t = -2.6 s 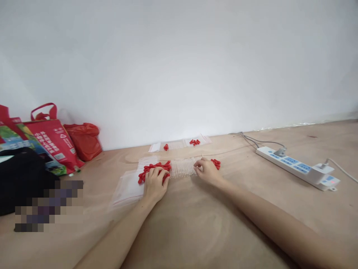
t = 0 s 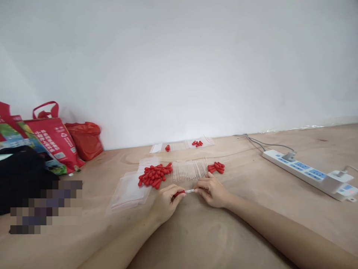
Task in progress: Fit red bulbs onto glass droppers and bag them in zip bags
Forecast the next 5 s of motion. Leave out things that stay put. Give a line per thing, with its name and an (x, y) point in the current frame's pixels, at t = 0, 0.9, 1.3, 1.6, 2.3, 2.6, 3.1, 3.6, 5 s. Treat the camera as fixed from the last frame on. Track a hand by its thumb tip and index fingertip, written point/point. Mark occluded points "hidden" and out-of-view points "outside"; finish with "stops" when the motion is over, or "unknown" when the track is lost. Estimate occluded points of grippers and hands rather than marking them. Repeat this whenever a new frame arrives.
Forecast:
red rubber bulb: (179, 194) (179, 192) (211, 149) (210, 154) (204, 161) stops
glass dropper tube: (190, 191) (188, 191) (217, 157) (215, 161) (207, 171) stops
red rubber bulb: hidden hidden hidden hidden hidden (218, 162) (216, 155) (212, 153) (196, 185)
left hand: (184, 193)/(186, 194) (183, 192)/(186, 193) (179, 189)/(181, 177) (180, 190)/(182, 185) (180, 191)/(183, 188) (181, 186)/(182, 185) (200, 164)/(194, 163) (199, 163)/(197, 162) (179, 189)/(184, 188)
right hand: (197, 190)/(197, 195) (192, 192)/(192, 196) (218, 160)/(216, 161) (216, 163)/(214, 160) (217, 162)/(221, 166) (216, 164)/(221, 169) (219, 156)/(221, 163) (215, 156)/(216, 159) (193, 188)/(188, 187)

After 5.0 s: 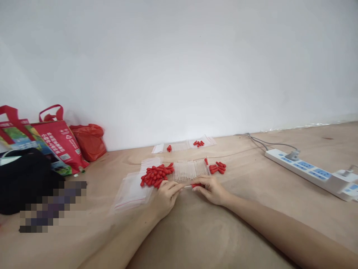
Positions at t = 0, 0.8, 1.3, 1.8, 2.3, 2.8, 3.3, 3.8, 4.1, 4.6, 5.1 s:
red rubber bulb: (197, 185) (198, 190) (197, 193) (197, 186) (210, 155) (207, 158) (204, 160) stops
glass dropper tube: (187, 187) (187, 190) (188, 193) (188, 189) (208, 168) stops
glass dropper tube: hidden hidden hidden hidden hidden hidden hidden hidden (207, 142) (190, 183) (188, 181)
left hand: (181, 189)/(185, 188) (183, 192)/(187, 192) (185, 194)/(189, 194) (186, 192)/(189, 191) (185, 192)/(188, 185) (185, 193)/(187, 191) (185, 193)/(187, 193) (185, 194)/(186, 194) (184, 191)/(186, 182) stops
right hand: (194, 188)/(190, 187) (195, 193)/(193, 194) (194, 197)/(191, 196) (193, 192)/(190, 188) (208, 151)/(209, 151) (205, 156)/(208, 157) (209, 156)/(211, 158) (208, 153)/(210, 155) (207, 145)/(208, 150) (200, 169)/(201, 171) (212, 165)/(211, 166)

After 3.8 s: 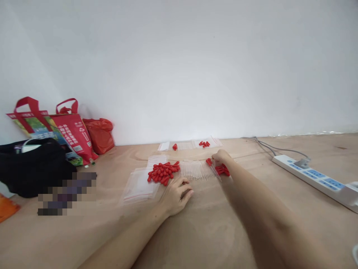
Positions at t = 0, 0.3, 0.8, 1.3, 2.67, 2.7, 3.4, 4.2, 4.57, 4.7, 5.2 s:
red rubber bulb: hidden hidden hidden (220, 170) (200, 180) (200, 180) (202, 182) (204, 192) (203, 181) (205, 175) (222, 156)
glass dropper tube: hidden (214, 143) (196, 181) (194, 180) (191, 180) (191, 180) (194, 183) (194, 191) (193, 181) (194, 180) (224, 169)
left hand: (191, 192)/(192, 192) (191, 189)/(192, 181) (190, 186)/(193, 185) (189, 185)/(193, 183) (184, 182)/(190, 181) (184, 183)/(190, 181) (184, 187)/(194, 182) (186, 192)/(198, 192) (189, 188)/(194, 182) (191, 189)/(193, 176) (190, 189)/(192, 178)
right hand: (214, 154)/(216, 155) (215, 145)/(215, 151) (207, 169)/(207, 171) (217, 166)/(216, 167) (198, 184)/(197, 181) (198, 184)/(197, 181) (199, 185)/(196, 186) (199, 196)/(196, 194) (198, 185)/(195, 184) (199, 179)/(199, 176) (219, 157)/(217, 155)

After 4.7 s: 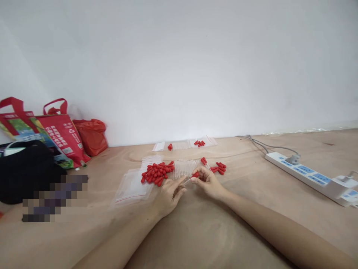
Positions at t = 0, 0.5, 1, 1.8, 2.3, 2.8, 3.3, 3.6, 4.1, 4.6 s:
red rubber bulb: (196, 175) (215, 155) (207, 161) (211, 161) stops
glass dropper tube: (187, 180) (218, 168) (211, 171) stops
red rubber bulb: hidden hidden hidden (215, 168) (215, 168) (215, 168) (200, 188) (198, 188) (192, 185) (195, 190)
glass dropper tube: hidden hidden hidden hidden hidden hidden (184, 181) (183, 187) (183, 186) (187, 190)
left hand: (184, 189)/(186, 176) (184, 189)/(186, 178) (184, 189)/(187, 180) (189, 168)/(189, 168) (196, 165)/(191, 162) (195, 165)/(193, 160) (179, 184)/(181, 184) (178, 188)/(181, 189) (178, 189)/(181, 189) (180, 193)/(187, 191)
right hand: (192, 178)/(192, 175) (213, 156)/(211, 154) (209, 158)/(210, 155) (219, 171)/(225, 173) (221, 171)/(225, 173) (219, 169)/(221, 173) (202, 191)/(205, 187) (198, 188)/(197, 187) (194, 188)/(186, 186) (192, 192)/(189, 194)

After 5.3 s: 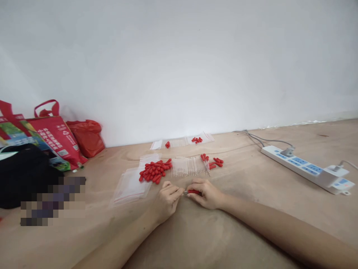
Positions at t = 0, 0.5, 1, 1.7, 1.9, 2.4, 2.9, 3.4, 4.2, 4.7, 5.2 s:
red rubber bulb: (194, 192) (199, 168) (212, 154) stops
glass dropper tube: (185, 193) (186, 176) (214, 166) stops
red rubber bulb: hidden hidden hidden hidden (218, 161) (203, 171) (210, 165) (208, 167) (195, 182) (196, 186) (198, 188)
glass dropper tube: hidden hidden hidden hidden hidden hidden hidden (187, 174) (185, 185) (187, 187) (189, 189)
left hand: (180, 193)/(186, 194) (178, 188)/(178, 172) (180, 188)/(183, 180) (181, 189)/(184, 188) (181, 190)/(184, 191) (192, 167)/(191, 167) (196, 164)/(193, 162) (180, 180)/(182, 180) (177, 187)/(180, 188) (178, 189)/(185, 188) (178, 191)/(185, 189)
right hand: (189, 195)/(187, 196) (196, 168)/(196, 164) (209, 153)/(210, 153) (213, 168)/(213, 168) (215, 164)/(215, 164) (204, 173)/(204, 172) (211, 168)/(210, 167) (206, 168)/(208, 166) (193, 184)/(191, 185) (192, 191)/(190, 189) (193, 192)/(191, 192)

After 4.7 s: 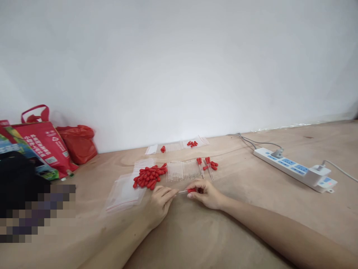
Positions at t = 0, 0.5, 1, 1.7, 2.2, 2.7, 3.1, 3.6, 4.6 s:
red rubber bulb: (192, 191) (193, 193) (193, 197) (196, 168) (207, 157) (206, 158) (205, 164) (205, 161) hidden
glass dropper tube: (182, 192) (184, 195) (185, 197) (188, 182) (208, 169) (208, 170) (208, 171) (207, 172) hidden
left hand: (173, 195)/(181, 193) (174, 196)/(181, 195) (174, 200)/(183, 199) (178, 199)/(180, 182) (180, 200)/(184, 194) (180, 200)/(184, 198) (180, 200)/(184, 199) (177, 193)/(180, 190) (182, 166)/(179, 165)
right hand: (187, 196)/(185, 194) (189, 197)/(187, 197) (191, 202)/(187, 201) (194, 172)/(194, 166) (206, 158)/(204, 156) (204, 162)/(203, 159) (207, 170)/(204, 170) (204, 157)/(205, 158) (203, 161)/(201, 160)

